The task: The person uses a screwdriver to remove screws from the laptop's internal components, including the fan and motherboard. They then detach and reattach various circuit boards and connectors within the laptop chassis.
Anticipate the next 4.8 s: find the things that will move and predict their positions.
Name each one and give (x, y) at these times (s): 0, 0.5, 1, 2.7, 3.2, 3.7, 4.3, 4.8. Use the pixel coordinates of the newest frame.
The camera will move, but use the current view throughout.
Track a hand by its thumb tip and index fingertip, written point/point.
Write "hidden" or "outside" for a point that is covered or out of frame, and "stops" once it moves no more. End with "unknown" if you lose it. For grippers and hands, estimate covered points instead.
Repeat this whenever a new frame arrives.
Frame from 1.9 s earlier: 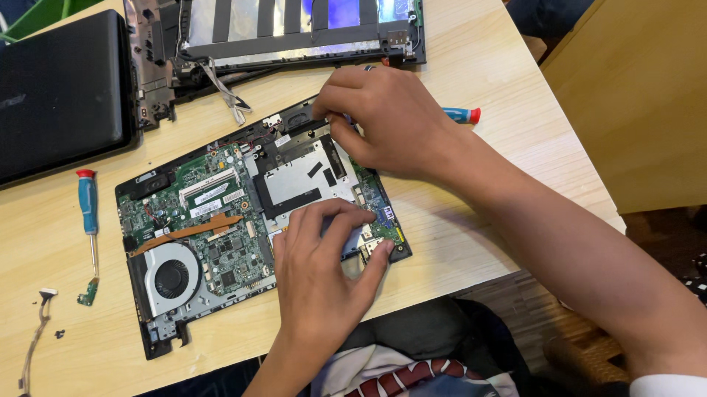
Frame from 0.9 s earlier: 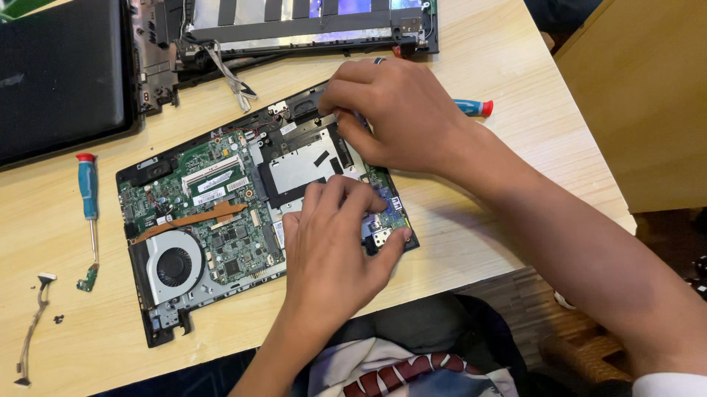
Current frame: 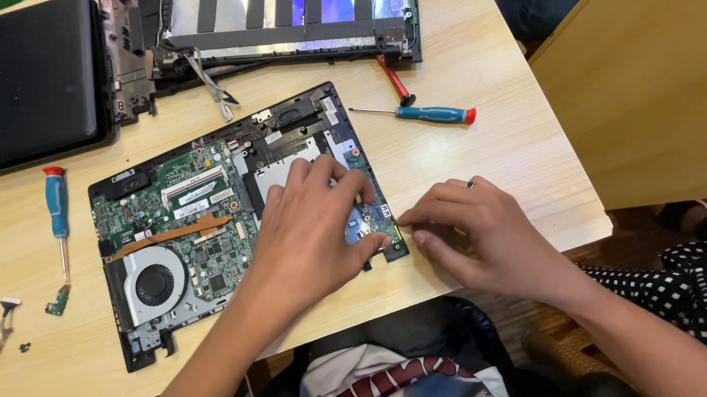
small green circuit board: (57, 302) (57, 302) (57, 302) (57, 302) (57, 302) (57, 302) (53, 298) (9, 300)
left hand: (388, 240)/(366, 204) (379, 230)/(372, 208) (365, 213)/(366, 191) unknown
right hand: (416, 234)/(400, 226) (389, 237)/(415, 235) (390, 231)/(412, 229) (439, 185)/(437, 193) (469, 167)/(464, 179) (450, 180)/(446, 185) (432, 198)/(429, 205) (417, 210)/(415, 218)

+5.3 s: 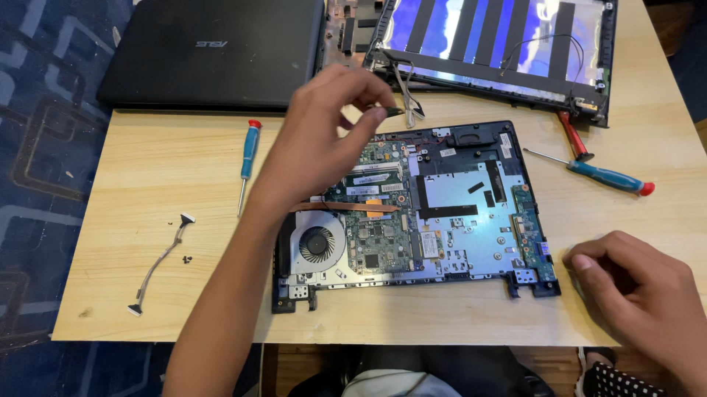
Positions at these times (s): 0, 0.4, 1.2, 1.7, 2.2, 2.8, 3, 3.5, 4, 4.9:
small green circuit board: (390, 111) (321, 79) (425, 139) (465, 131) (478, 100) (504, 118) (509, 118) (520, 94) (497, 132) (468, 196)
left hand: (376, 112)/(389, 109) (313, 84)/(317, 78) (406, 141)/(413, 137) (380, 134)/(407, 130) (361, 135)/(388, 133) (367, 141)/(386, 141) (367, 141)/(385, 143) (368, 143)/(385, 144) (368, 145)/(384, 144) (374, 147)/(381, 147)
right hand: (579, 259)/(570, 267) (556, 201)/(547, 209) (461, 144)/(440, 136) (469, 134)/(471, 129) (496, 112)/(476, 97) (505, 93)/(507, 111) (508, 92)/(511, 115) (531, 74)/(510, 87) (516, 114)/(492, 132) (476, 197)/(456, 177)

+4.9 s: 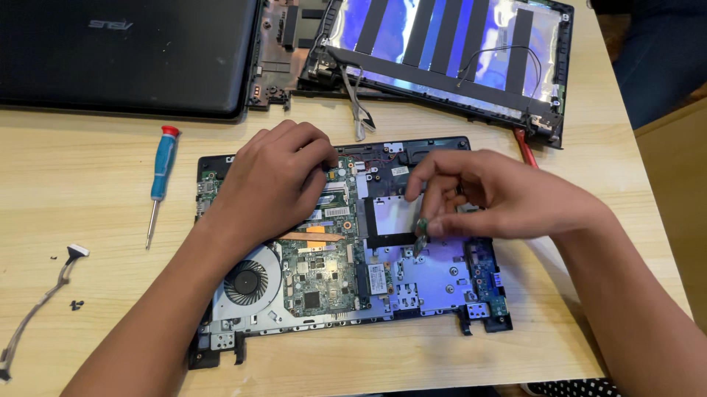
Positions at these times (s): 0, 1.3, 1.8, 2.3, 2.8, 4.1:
small green circuit board: (421, 229) (376, 236) (389, 222) (431, 202) (478, 244) (485, 266)
left hand: (317, 165)/(326, 165) (321, 166)/(329, 162) (322, 167)/(329, 162) (318, 169)/(328, 165) (316, 168)/(326, 167) (464, 275)/(459, 276)
right hand: (429, 231)/(409, 205) (391, 248)/(364, 228) (408, 247)/(385, 223) (451, 205)/(410, 200) (487, 243)/(462, 236) (502, 277)/(493, 260)

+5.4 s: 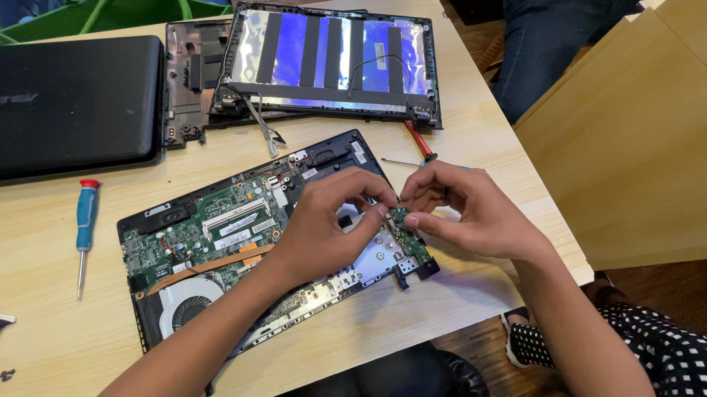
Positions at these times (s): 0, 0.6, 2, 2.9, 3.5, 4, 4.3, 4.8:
small green circuit board: (400, 216) (398, 215) (396, 222) (395, 219) (399, 224) (396, 228) (397, 225) (396, 230)
left hand: (385, 205)/(394, 202) (385, 233)/(395, 230) (379, 230)/(384, 219) (379, 227)/(381, 220) (383, 227)/(382, 228) (386, 228)/(382, 234) (381, 219)/(379, 229) (382, 230)/(380, 235)
right hand: (406, 218)/(401, 199) (404, 216)/(398, 202) (402, 238)/(386, 205) (407, 226)/(387, 201) (407, 221)/(388, 197) (404, 228)/(387, 191) (405, 228)/(396, 206) (406, 229)/(404, 226)

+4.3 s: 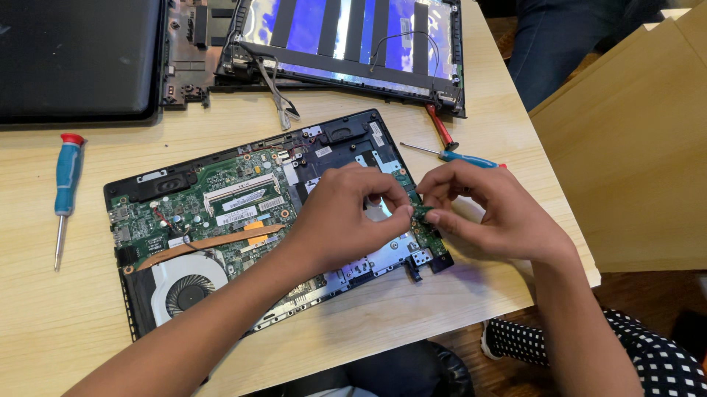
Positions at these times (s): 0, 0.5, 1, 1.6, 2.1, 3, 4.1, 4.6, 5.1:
small green circuit board: (421, 214) (418, 220) (419, 219) (426, 222) (427, 225) (373, 218) (271, 199) (255, 223) (230, 252)
left hand: (405, 206)/(402, 217) (404, 219)/(401, 223) (403, 221)/(403, 221) (408, 220)/(399, 220) (409, 218)/(399, 219) (272, 197)/(255, 162) (221, 196)/(231, 167) (221, 206)/(233, 167) (223, 206)/(234, 167)
right hand: (427, 219)/(420, 194) (428, 220)/(426, 216) (426, 220)/(425, 213) (432, 232)/(421, 216) (435, 236)/(428, 215) (383, 233)/(368, 205) (282, 209)/(265, 183) (273, 240)/(250, 214) (243, 263)/(218, 245)

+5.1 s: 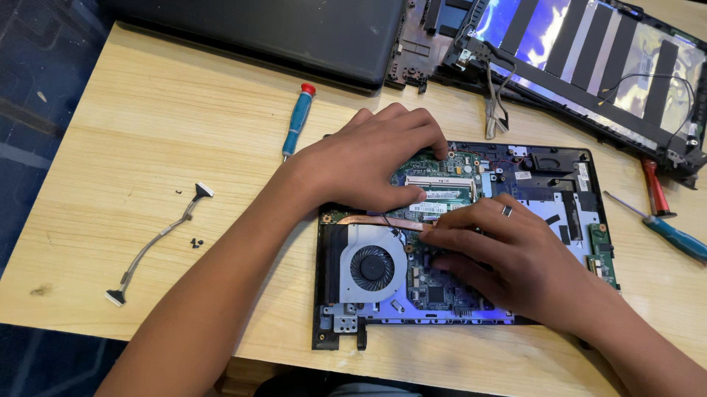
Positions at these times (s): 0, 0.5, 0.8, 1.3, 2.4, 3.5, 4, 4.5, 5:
small green circuit board: (431, 247) (414, 245) (414, 246) (412, 246) (412, 245) (413, 247) (420, 242) (428, 234) hidden
left hand: (419, 196)/(440, 163) (420, 196)/(440, 161) (421, 195)/(440, 161) (421, 195)/(438, 161) (405, 238)/(443, 157) (414, 239)/(443, 155) (417, 236)/(444, 158) (412, 236)/(444, 159) (411, 231)/(443, 160)
right hand: (438, 262)/(424, 237) (448, 250)/(418, 239) (434, 253)/(413, 236) (424, 246)/(414, 231) (424, 243)/(414, 230) (430, 242)/(420, 235) (438, 241)/(432, 229) (449, 242)/(442, 235) (459, 255)/(451, 240)

